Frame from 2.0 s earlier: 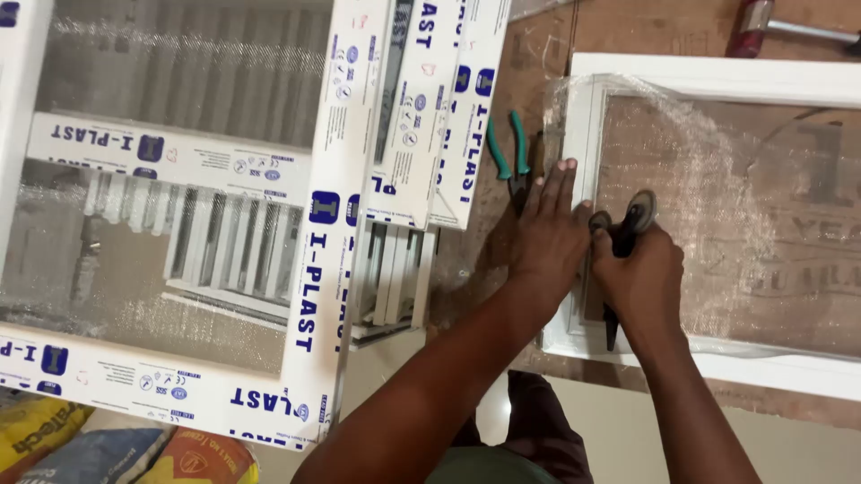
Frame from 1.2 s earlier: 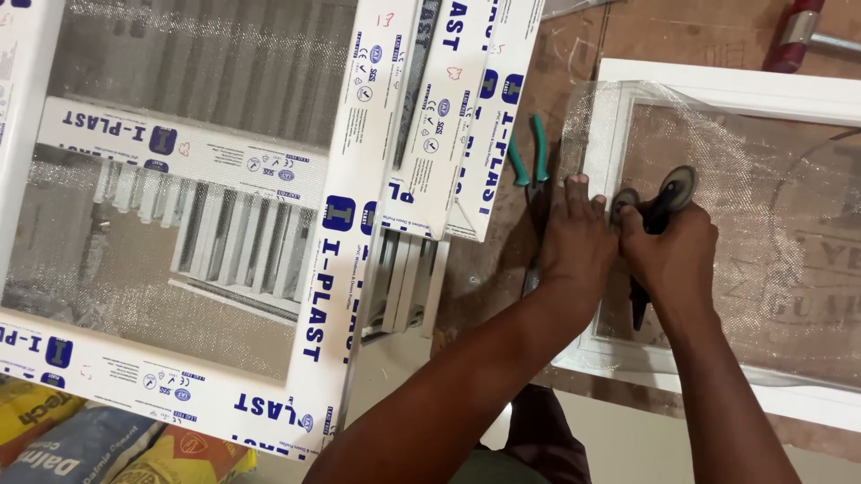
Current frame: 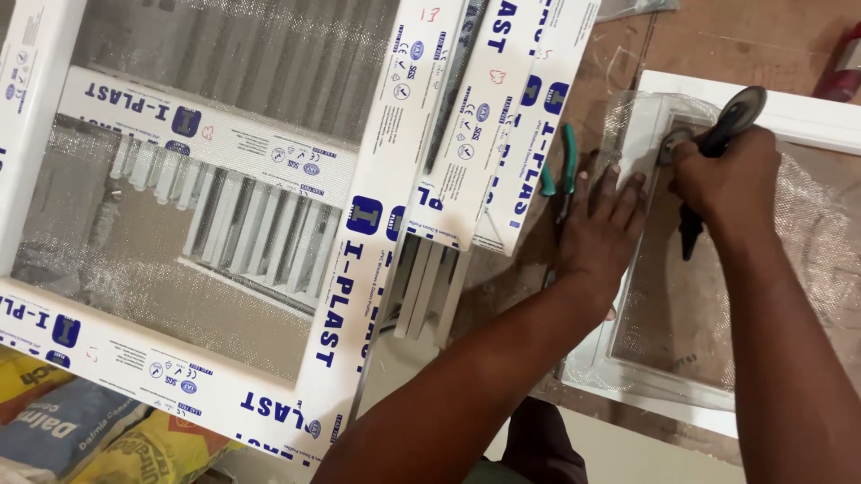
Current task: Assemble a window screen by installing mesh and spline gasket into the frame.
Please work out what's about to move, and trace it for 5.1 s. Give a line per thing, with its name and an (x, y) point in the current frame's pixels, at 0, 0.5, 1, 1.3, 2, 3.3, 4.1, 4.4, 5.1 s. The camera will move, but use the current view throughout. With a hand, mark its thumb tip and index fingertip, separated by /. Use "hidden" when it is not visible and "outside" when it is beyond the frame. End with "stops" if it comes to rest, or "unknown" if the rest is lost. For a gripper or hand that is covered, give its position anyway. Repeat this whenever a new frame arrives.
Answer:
black two-wheeled spline roller: (709, 148) (710, 152) (717, 101) (697, 163) (658, 346) (717, 106) (684, 258) (653, 374) (663, 354)
left hand: (590, 320)/(645, 191) (599, 298)/(648, 200) (594, 318)/(646, 186) (592, 315)/(646, 188) (609, 321)/(654, 192) (604, 318)/(653, 191) (605, 312)/(658, 191) (616, 318)/(659, 189) (632, 310)/(694, 178)
right hand: (684, 143)/(687, 161) (682, 145)/(694, 159) (686, 93)/(692, 117) (670, 158)/(687, 187) (635, 338)/(650, 357) (695, 90)/(702, 120) (660, 244)/(672, 282) (636, 371)/(647, 378) (659, 362)/(672, 362)

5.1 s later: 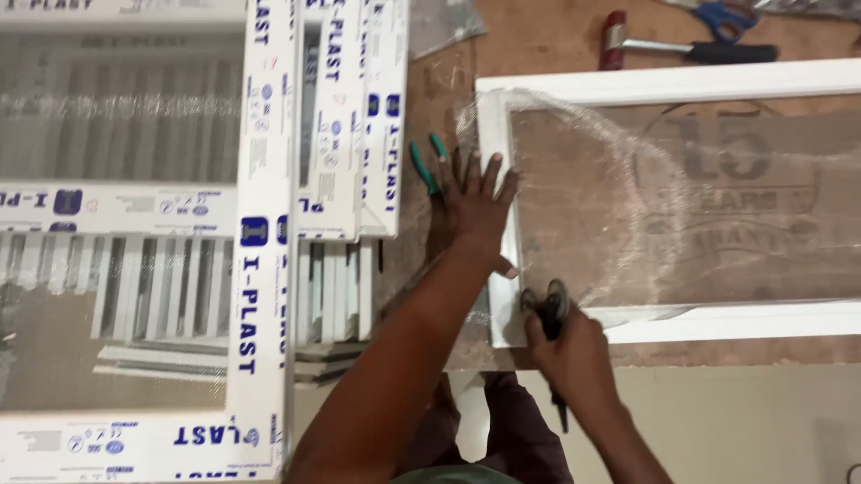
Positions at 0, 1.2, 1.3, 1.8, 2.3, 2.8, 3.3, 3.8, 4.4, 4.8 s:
black two-wheeled spline roller: (550, 319) (658, 65) stops
black rubber spline cord: hidden outside outside outside outside (644, 57) (563, 91) (542, 96) stops
right hand: (530, 314)/(544, 314) (807, 24)/outside outside outside unknown

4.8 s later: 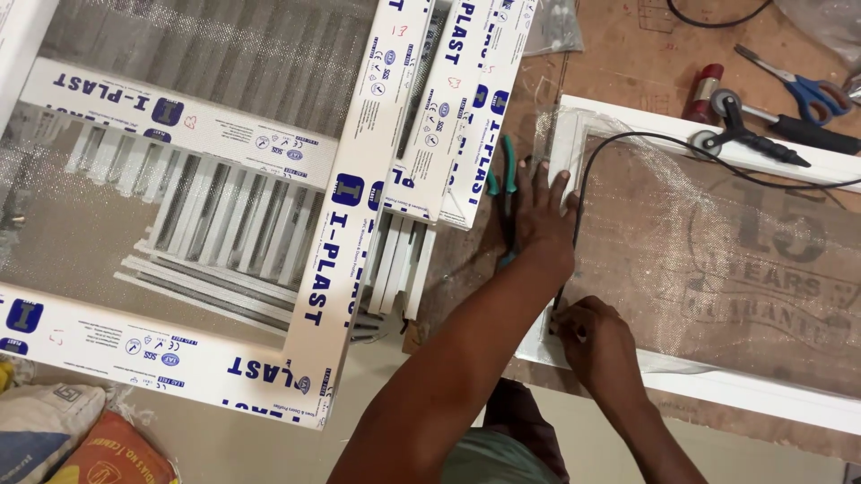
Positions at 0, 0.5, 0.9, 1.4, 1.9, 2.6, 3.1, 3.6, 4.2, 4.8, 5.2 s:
black rubber spline cord: (635, 133) (655, 129) (652, 127) (647, 126) (650, 125) (667, 119) (683, 105) (687, 107) (668, 110) (645, 117) (627, 133)
left hand: (527, 281)/(576, 197) (545, 304)/(576, 189) (544, 300)/(576, 187) (544, 297)/(576, 187) (545, 298)/(578, 186) (546, 305)/(574, 185) (567, 254)/(575, 216) (561, 274)/(579, 227) (565, 299)/(577, 226) (566, 307)/(591, 205) (547, 324)/(571, 233)
right hand: (566, 330)/(562, 320) (563, 333)/(556, 320) (570, 335)/(557, 316) (565, 343)/(554, 314) (565, 343)/(557, 321) (557, 355)/(562, 324) (566, 346)/(562, 321) (573, 353)/(555, 320) (633, 308)/(621, 271) (706, 279)/(686, 256) (556, 223)/(535, 203)

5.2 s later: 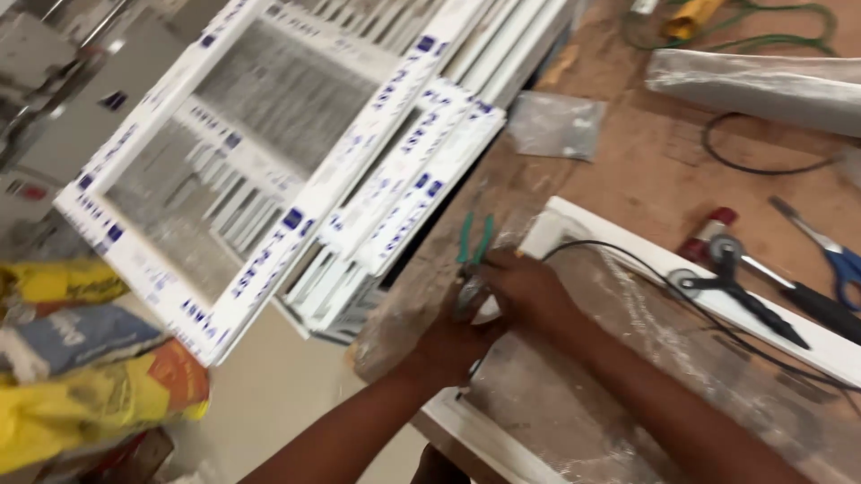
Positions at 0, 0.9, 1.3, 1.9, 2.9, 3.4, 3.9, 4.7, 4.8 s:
black rubber spline cord: (595, 243) (582, 252) (588, 251) (580, 260) (571, 265) stops
green-handled pliers: (470, 262) (452, 254) (558, 354) (476, 469) (458, 430) (456, 447) (466, 461) (468, 454) (468, 453)
left hand: (464, 385)/(513, 313) (467, 378)/(514, 309) (480, 374)/(523, 313) (476, 394)/(522, 316) (487, 381)/(525, 323) (496, 372)/(528, 323) (491, 376)/(528, 324) (479, 392)/(526, 324) (480, 391)/(527, 324)
right hand: (490, 295)/(475, 270) (469, 266)/(446, 259) (547, 385)/(553, 363) outside/(489, 465) (443, 447)/(473, 424) (441, 468)/(467, 437) outside/(482, 458) (451, 478)/(482, 450) (452, 479)/(484, 449)

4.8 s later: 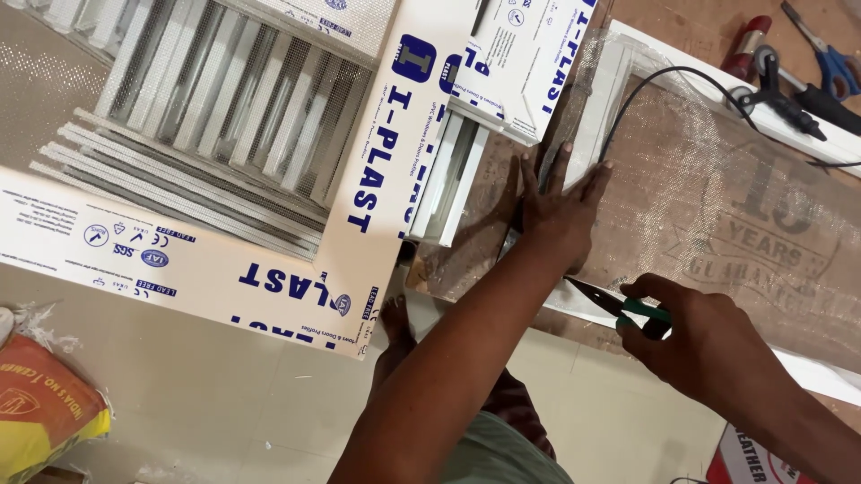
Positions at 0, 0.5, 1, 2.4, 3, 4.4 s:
green-handled pliers: (619, 308) (623, 307) (609, 297) (630, 300) (620, 309) (637, 305)
right hand: (628, 338)/(629, 298) (630, 335)/(633, 300) (611, 320)/(614, 288) (626, 328)/(627, 297) (618, 336)/(623, 308) (629, 332)/(631, 300)

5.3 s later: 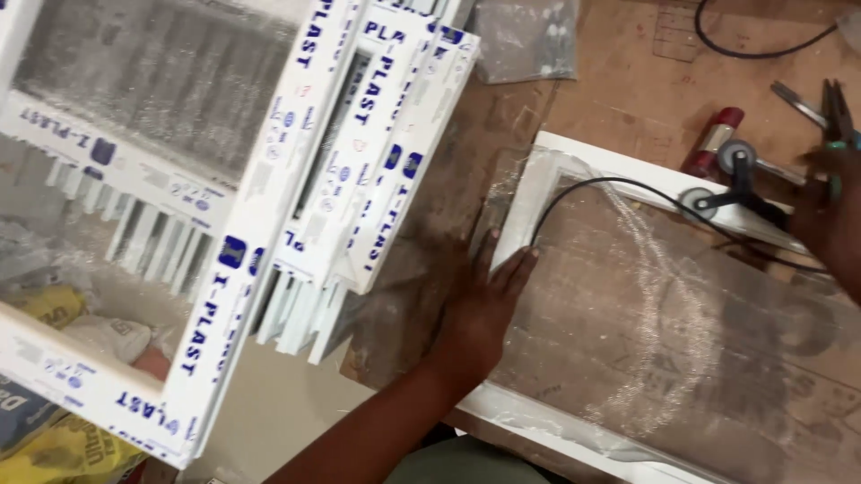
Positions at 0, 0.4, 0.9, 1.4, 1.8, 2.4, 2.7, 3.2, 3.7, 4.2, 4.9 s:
black two-wheeled spline roller: (748, 199) (792, 181) (629, 444) outside outside (490, 443) (485, 430) (483, 421) (488, 414) (488, 413) (492, 403)
black rubber spline cord: (612, 180) (616, 179) (635, 196) (636, 191) (636, 187) (627, 191) (632, 191) (635, 201) (635, 203) (628, 209) (621, 207)
green-handled pliers: (844, 137) (825, 191) stops
left hand: (481, 320)/(533, 251) (485, 361)/(534, 257) (493, 362)/(542, 262) (516, 318)/(546, 257) (514, 308)/(560, 214) (541, 234)/(597, 157) (550, 227)/(582, 172) (577, 218)/(603, 170) (582, 192)/(602, 174) (580, 193)/(604, 175) (573, 192)/(592, 177)
right hand: (806, 175)/(811, 167) (773, 207)/(775, 177) (620, 429)/(647, 374) outside outside/(565, 478) (494, 420)/(513, 417) (488, 410)/(504, 412) (489, 406)/(501, 406) (488, 403)/(502, 406) (488, 408)/(502, 417) (495, 402)/(512, 404)

